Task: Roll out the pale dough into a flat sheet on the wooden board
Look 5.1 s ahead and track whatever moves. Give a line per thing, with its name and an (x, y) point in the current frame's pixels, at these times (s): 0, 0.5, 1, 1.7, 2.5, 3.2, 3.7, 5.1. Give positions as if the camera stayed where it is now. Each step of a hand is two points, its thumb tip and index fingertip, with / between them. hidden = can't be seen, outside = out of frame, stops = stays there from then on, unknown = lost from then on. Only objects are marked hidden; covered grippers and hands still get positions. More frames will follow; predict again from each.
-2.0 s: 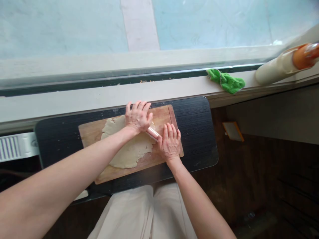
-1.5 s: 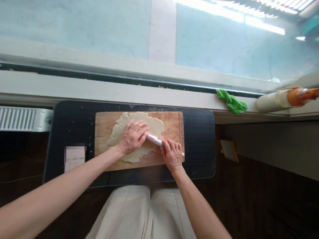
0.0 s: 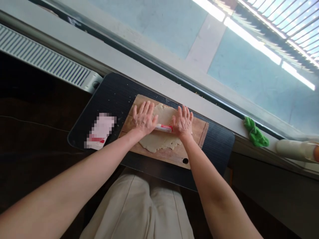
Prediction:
wooden rolling pin with red and white label: (161, 127) (161, 129) (162, 131) (160, 141) (163, 133) (163, 136) (163, 136) (140, 131)
left hand: (156, 121)/(154, 108) (157, 124)/(156, 110) (160, 123)/(157, 110) (157, 141)/(157, 127) (163, 124)/(162, 111) (162, 129)/(164, 117) (163, 129)/(165, 118) (139, 136)/(136, 122)
right hand: (173, 122)/(177, 111) (173, 125)/(176, 114) (172, 130)/(175, 120) (169, 145)/(172, 134) (175, 128)/(177, 119) (174, 134)/(175, 124) (176, 133)/(177, 124) (148, 118)/(145, 108)

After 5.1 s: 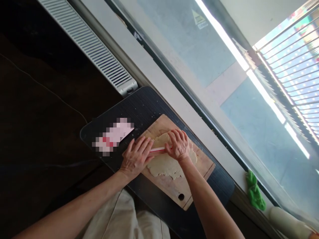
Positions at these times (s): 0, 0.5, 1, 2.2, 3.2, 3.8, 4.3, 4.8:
wooden rolling pin with red and white label: (156, 151) (157, 149) (158, 147) (155, 149) (179, 163) (176, 171) (171, 172) (172, 179)
left hand: (153, 155)/(155, 141) (153, 154)/(153, 139) (155, 152)/(152, 137) (150, 153)/(155, 148) (187, 143)/(190, 131) (183, 149)/(189, 137) (179, 153)/(184, 141) (182, 161)/(188, 153)
right hand: (167, 141)/(168, 131) (168, 134)/(168, 123) (167, 128)/(167, 119) (174, 143)/(172, 136) (184, 182)/(187, 174) (178, 190)/(181, 180) (173, 192)/(177, 182) (178, 199)/(178, 190)

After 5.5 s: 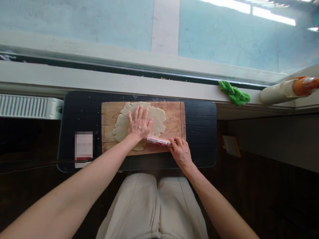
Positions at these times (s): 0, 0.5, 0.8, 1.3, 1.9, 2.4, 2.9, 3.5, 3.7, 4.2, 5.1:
wooden rolling pin with red and white label: (155, 141) (156, 141) (154, 149) (155, 149) (153, 129) (155, 132) (157, 134) (156, 133) (133, 133) stops
left hand: (151, 125)/(147, 112) (153, 124)/(149, 110) (150, 138)/(148, 124) (151, 138)/(150, 124) (142, 126)/(139, 112) (149, 132)/(147, 120) (151, 135)/(149, 123) (146, 140)/(148, 133) (129, 139)/(128, 132) (128, 135)/(123, 125) (134, 137)/(127, 126)
right hand: (171, 149)/(170, 141) (171, 149)/(170, 141) (169, 154)/(167, 147) (170, 154)/(168, 146) (168, 130)/(165, 127) (163, 131)/(166, 120) (164, 136)/(169, 124) (170, 133)/(166, 127) (148, 121)/(143, 115) (136, 118)/(135, 110) (138, 118)/(136, 106)

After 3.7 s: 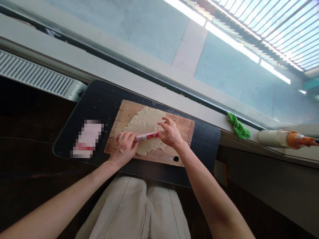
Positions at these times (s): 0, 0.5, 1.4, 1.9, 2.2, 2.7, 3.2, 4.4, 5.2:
wooden rolling pin with red and white label: (146, 137) (145, 140) (145, 139) (147, 140) (149, 150) (125, 135) (124, 133) (122, 130) (121, 127)
left hand: (140, 142)/(141, 135) (140, 138)/(138, 126) (144, 141)/(142, 129) (145, 145)/(144, 132) (142, 158)/(150, 148) (121, 136)/(119, 125) (127, 135)/(115, 121) (126, 131)/(113, 118) (125, 132)/(122, 124)
right hand: (162, 130)/(160, 123) (152, 124)/(153, 116) (154, 124)/(156, 113) (155, 128)/(157, 117) (161, 143)/(159, 136) (129, 121)/(129, 114) (125, 117)/(123, 108) (116, 111)/(114, 101) (126, 99)/(123, 97)

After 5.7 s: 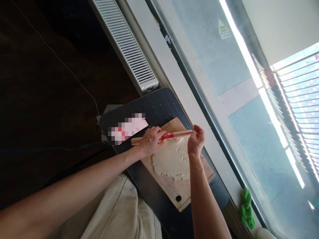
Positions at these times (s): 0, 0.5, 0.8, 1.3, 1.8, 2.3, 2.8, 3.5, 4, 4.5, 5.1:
left hand: (164, 139)/(166, 133) (166, 138)/(168, 133) (170, 140)/(174, 134) (171, 132)/(172, 122) (170, 131)/(172, 121) (170, 130)/(172, 121) (170, 130)/(173, 121) (170, 124)/(172, 115) (171, 125)/(174, 116) (172, 115)/(173, 109) (170, 137)/(171, 133)
right hand: (195, 132)/(193, 127) (193, 139)/(192, 134) (186, 133)/(188, 127) (182, 129)/(185, 123) (182, 128)/(184, 122) (183, 127)/(185, 121) (183, 127)/(185, 121) (183, 121)/(186, 115) (184, 122)/(186, 116) (193, 113)/(194, 109) (195, 142)/(192, 138)

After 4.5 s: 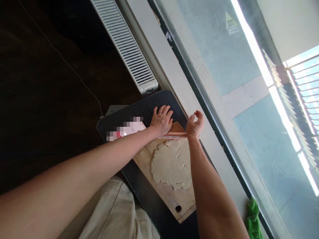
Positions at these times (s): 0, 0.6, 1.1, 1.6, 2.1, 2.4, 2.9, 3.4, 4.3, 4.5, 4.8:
wooden rolling pin with red and white label: (165, 135) (166, 141) (148, 163) (147, 159) (148, 162) (147, 155) (145, 155) (144, 148) (152, 167) (149, 164) (152, 166)
left hand: (173, 119)/(174, 113) (170, 143)/(171, 139) (149, 167)/(152, 158) (145, 163)/(148, 153) (146, 166)/(151, 155) (146, 163)/(149, 151) (146, 160)/(148, 149) (143, 156)/(143, 152) (149, 173)/(154, 160) (150, 171)/(151, 157) (151, 171)/(153, 157)
right hand: (195, 116)/(197, 112) (197, 150)/(194, 145) (166, 144)/(166, 136) (157, 146)/(157, 138) (156, 149)/(158, 137) (153, 144)/(154, 131) (154, 134)/(154, 125) (164, 156)/(161, 152) (160, 149)/(160, 140) (156, 142)/(155, 132) (159, 148)/(160, 138)

